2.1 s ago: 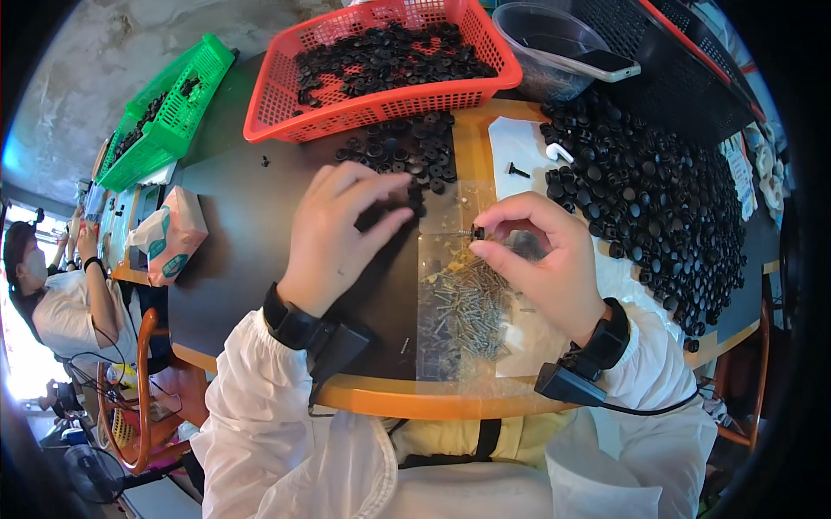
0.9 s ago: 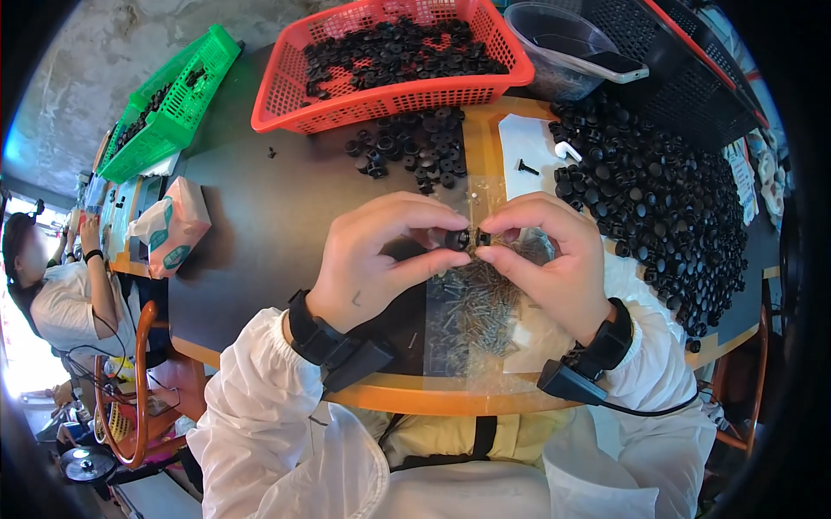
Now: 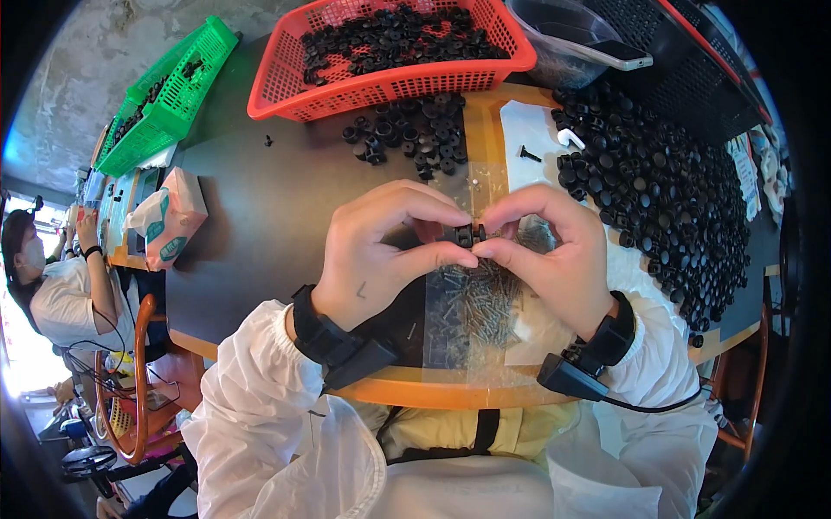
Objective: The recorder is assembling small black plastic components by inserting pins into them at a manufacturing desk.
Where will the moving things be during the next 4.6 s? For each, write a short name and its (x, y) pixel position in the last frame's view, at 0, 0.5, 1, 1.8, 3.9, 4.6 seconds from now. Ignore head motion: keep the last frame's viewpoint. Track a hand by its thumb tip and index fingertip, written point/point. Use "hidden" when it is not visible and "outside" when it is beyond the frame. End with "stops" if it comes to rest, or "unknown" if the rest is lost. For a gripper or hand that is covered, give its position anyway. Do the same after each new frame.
black plastic cap with pin: (479, 235) (480, 244) (481, 254) (482, 273) hidden hidden
black plastic wheel piece: (464, 236) (464, 244) (466, 257) (471, 273) hidden hidden
black plastic cap: hidden hidden hidden hidden (427, 196) (469, 233)
left hand: (462, 262)/(453, 222) (464, 272)/(454, 228) (462, 276)/(465, 239) (455, 270)/(478, 248) (417, 210)/(420, 180) (467, 253)/(474, 224)
right hand: (482, 250)/(488, 217) (480, 261)/(490, 233) (480, 272)/(498, 245) (478, 293)/(465, 254) (506, 255)/(506, 242) (499, 239)/(498, 225)

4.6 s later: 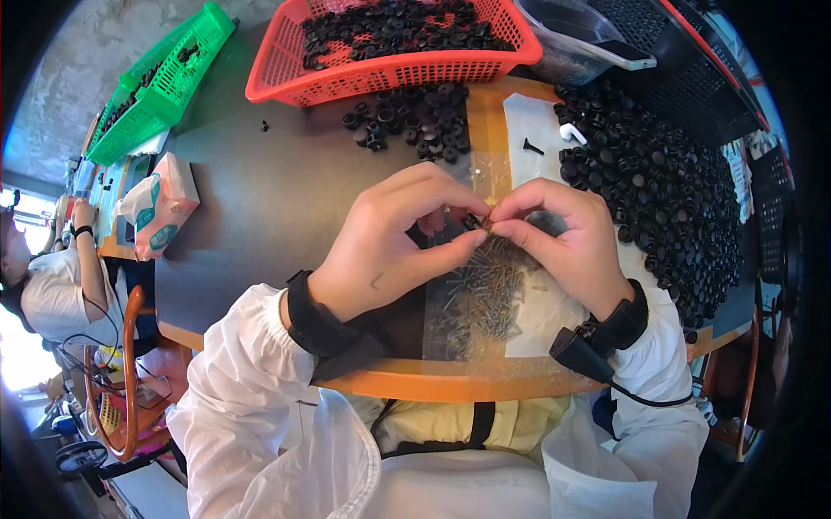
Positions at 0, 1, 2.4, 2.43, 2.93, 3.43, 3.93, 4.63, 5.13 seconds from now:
black plastic cap: (471, 222) (464, 219) (443, 238) (450, 237) (484, 252) (508, 196) (498, 214) (478, 237) (456, 243)
black plastic wheel piece: hidden hidden hidden hidden hidden (370, 144) (446, 215) (458, 239) (438, 244)
left hand: (468, 242)/(477, 212) (459, 238)/(461, 207) (442, 248)/(440, 226) (440, 247)/(438, 226) (467, 247)/(478, 244) (366, 157)/(360, 136) (450, 231)/(450, 187) (465, 272)/(452, 219) (454, 276)/(432, 228)
right hand: (501, 229)/(500, 214) (499, 221)/(504, 185) (483, 249)/(485, 220) (484, 250)/(488, 222) (484, 269)/(490, 230) (514, 207)/(515, 173) (499, 227)/(499, 202) (476, 250)/(482, 221) (460, 259)/(467, 234)

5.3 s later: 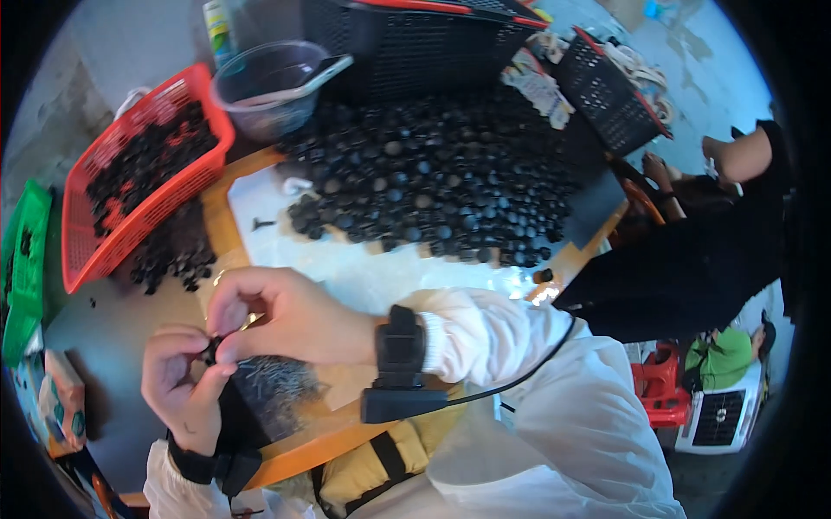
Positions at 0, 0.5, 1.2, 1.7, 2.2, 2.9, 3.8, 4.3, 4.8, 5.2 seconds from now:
black plastic cap: (216, 348) (214, 351) (217, 334) (215, 343) (216, 344) (218, 346) (249, 344) stops
black plastic wheel piece: (208, 353) (205, 353) (210, 337) (206, 344) (208, 346) (207, 348) (240, 346) (244, 345) (234, 339) (241, 342)
left hand: (234, 365)/(194, 340) (234, 371)/(195, 336) (219, 347)/(205, 318) (221, 355)/(195, 332) (223, 352)/(201, 333) (224, 353)/(198, 335) (251, 364)/(227, 330) (256, 366)/(232, 329) (249, 359)/(220, 322) (254, 363)/(228, 323)
right hand: (225, 355)/(216, 326) (229, 361)/(217, 334) (229, 341)/(226, 321) (228, 351)/(221, 331) (227, 353)/(222, 331) (227, 355)/(226, 331) (253, 348)/(248, 327) (254, 347)/(253, 327) (254, 347)/(231, 321) (256, 339)/(228, 311)

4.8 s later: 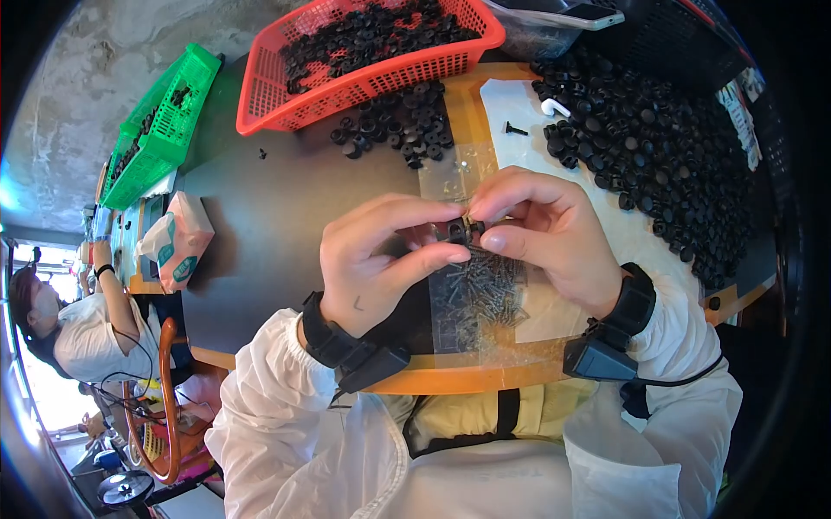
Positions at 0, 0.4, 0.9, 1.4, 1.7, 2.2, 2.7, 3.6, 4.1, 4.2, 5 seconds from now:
black plastic cap: (476, 231) (479, 235) (474, 255) (476, 265) (484, 281) (477, 277) (478, 277) (483, 290) (461, 243) (497, 191) hidden
black plastic wheel piece: (457, 231) (463, 237) (460, 253) (464, 265) (471, 282) (463, 277) (465, 277) (472, 292) (454, 247) (492, 194) hidden
left hand: (462, 258)/(451, 208) (467, 263)/(457, 212) (452, 259)/(465, 226) (447, 258)/(475, 246) (453, 272)/(482, 262) (455, 270)/(474, 260) (454, 268)/(476, 259) (459, 285)/(481, 268) (445, 252)/(456, 215) (441, 241)/(441, 189) (449, 259)/(453, 247)
right hand: (483, 246)/(469, 210) (491, 238)/(471, 198) (476, 266)/(447, 236) (478, 271)/(451, 243) (490, 275)/(461, 257) (484, 278)/(455, 255) (483, 282)/(456, 254) (490, 288)/(467, 272) (471, 270)/(456, 229) (502, 212)/(507, 179) (473, 162)/(454, 134)

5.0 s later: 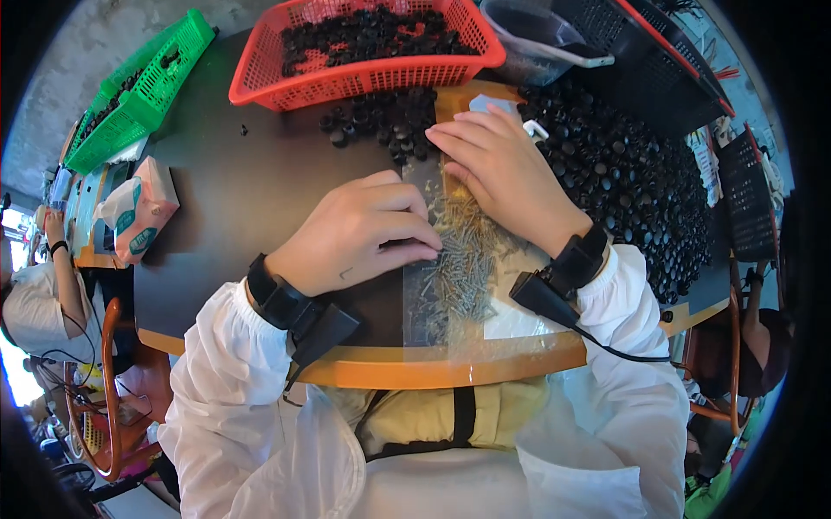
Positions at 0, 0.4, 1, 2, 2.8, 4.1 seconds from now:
black plastic cap: hidden (454, 155) (447, 212) (438, 217) (465, 163) (453, 187)
left hand: (424, 256)/(430, 243) (418, 257)/(422, 245) (421, 219)/(425, 203) (416, 220)/(424, 206) (343, 146)/(346, 104) (390, 201)/(390, 167)
right hand: (454, 168)/(441, 139) (462, 171)/(453, 147) (449, 224)/(445, 180) (441, 238)/(436, 163) (474, 171)/(457, 156) (460, 195)/(451, 175)

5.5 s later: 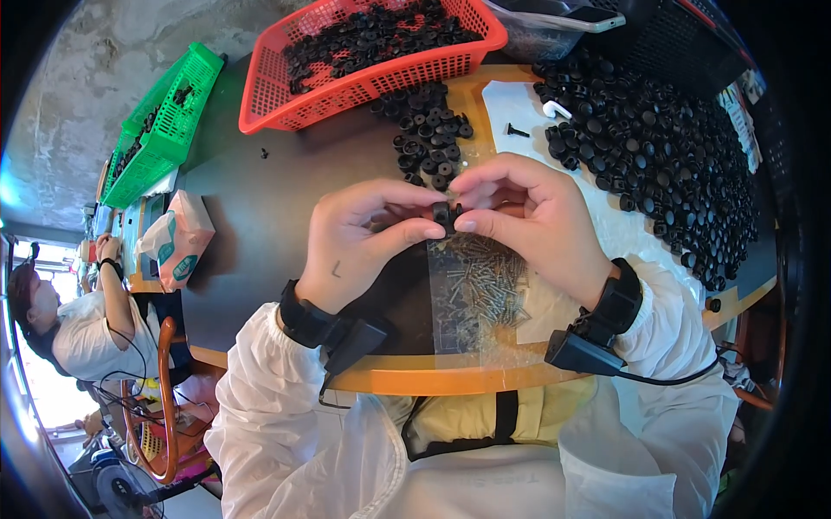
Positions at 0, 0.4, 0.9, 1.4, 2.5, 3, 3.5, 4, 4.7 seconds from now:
black plastic cap: (457, 215) (462, 218) (458, 216) (455, 214) (465, 225) (461, 242) (468, 254) hidden hidden
black plastic wheel piece: (441, 214) (448, 219) (446, 217) (443, 210) (459, 221) (453, 241) (462, 254) hidden hidden
left hand: (432, 227)/(432, 197) (440, 234)/(441, 205) (440, 231)/(440, 205) (438, 223)/(437, 194) (453, 248)/(462, 203) (449, 255)/(460, 223) (450, 255)/(471, 238) (434, 223)/(433, 175) (411, 209)/(431, 197)
right hand: (462, 223)/(455, 200) (468, 230)/(461, 205) (469, 229)/(455, 199) (470, 224)/(460, 201) (472, 248)/(443, 171) (468, 255)/(438, 192) (474, 255)/(451, 218) (610, 88)/(600, 56) (599, 124)/(565, 91)

